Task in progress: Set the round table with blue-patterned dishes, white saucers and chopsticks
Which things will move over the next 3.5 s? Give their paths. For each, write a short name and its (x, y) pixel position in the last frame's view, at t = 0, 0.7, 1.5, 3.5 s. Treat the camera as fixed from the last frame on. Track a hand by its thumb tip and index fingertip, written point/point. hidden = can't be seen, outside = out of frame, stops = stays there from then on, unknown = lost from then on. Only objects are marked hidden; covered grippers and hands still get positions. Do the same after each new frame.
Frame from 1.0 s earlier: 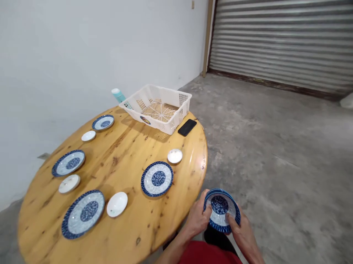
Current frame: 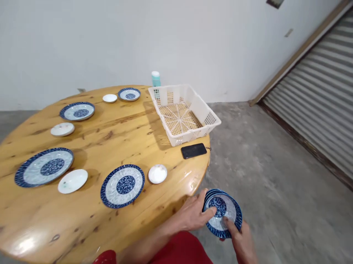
stack of blue-patterned bowls: (222, 213) (195, 109) (171, 101) (168, 117)
left hand: (215, 209)/(212, 193) (190, 115)/(189, 117) (169, 105)/(168, 106) (175, 243)/(175, 233)
right hand: (223, 208)/(222, 214) (199, 120)/(197, 120) (174, 108)/(172, 108) (203, 165)/(199, 163)

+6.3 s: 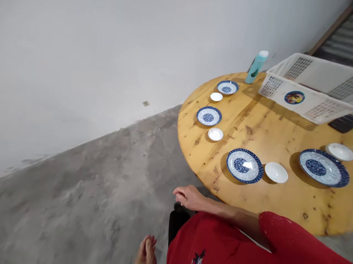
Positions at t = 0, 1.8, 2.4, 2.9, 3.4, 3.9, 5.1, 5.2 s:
blue-patterned plate: (227, 87) (227, 87) (227, 87) (222, 87) (207, 112) (207, 116) (192, 121) (190, 130)
left hand: (147, 238)/(149, 237) (205, 83)/(204, 86) (218, 85)/(218, 86) (213, 80)/(211, 82) (206, 102)/(201, 102) (207, 106)/(203, 103) (194, 109)/(190, 110) (192, 118)/(188, 119)
right hand: (178, 196)/(173, 195) (191, 119)/(190, 125) (189, 113)/(187, 119) (204, 106)/(203, 113) (205, 118)/(200, 119) (205, 122)/(201, 126) (188, 128)/(185, 129) (185, 138)/(181, 140)

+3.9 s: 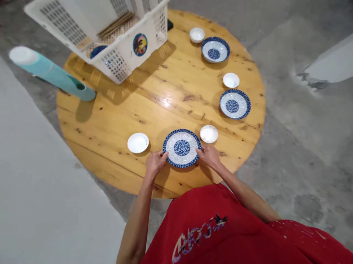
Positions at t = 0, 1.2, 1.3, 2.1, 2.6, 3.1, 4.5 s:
blue-patterned plate: (182, 148) (209, 168) (227, 166) (269, 131) (239, 105) (230, 106) (281, 70)
left hand: (167, 152)/(163, 161) (195, 173)/(192, 177) (215, 170)/(211, 175) (264, 135)/(261, 142) (231, 111)/(230, 116) (225, 110)/(221, 117) (278, 72)/(271, 76)
right hand: (197, 149)/(200, 153) (227, 170)/(228, 174) (246, 169)/(246, 173) (288, 129)/(286, 135) (256, 98)/(258, 103) (243, 98)/(244, 100) (298, 58)/(294, 66)

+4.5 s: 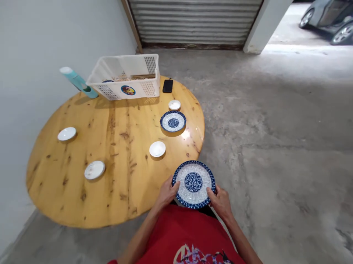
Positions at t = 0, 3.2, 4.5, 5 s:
blue-patterned plate: (194, 184) (188, 118) (186, 66) (144, 45)
left hand: (179, 181)/(181, 179) (179, 117)/(178, 121) (179, 69)/(179, 74) (139, 47)/(144, 55)
right hand: (208, 188)/(209, 193) (196, 113)/(195, 115) (189, 60)/(187, 64) (151, 45)/(151, 46)

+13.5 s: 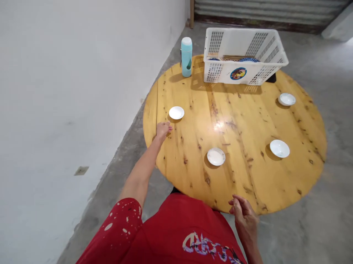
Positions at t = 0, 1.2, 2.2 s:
small white saucer: (176, 113) (216, 151) (219, 154)
left hand: (169, 121)/(170, 125) (210, 146)/(208, 148) (212, 149)/(208, 147)
right hand: (234, 201)/(232, 198) (231, 186)/(225, 184) (285, 157)/(281, 159)

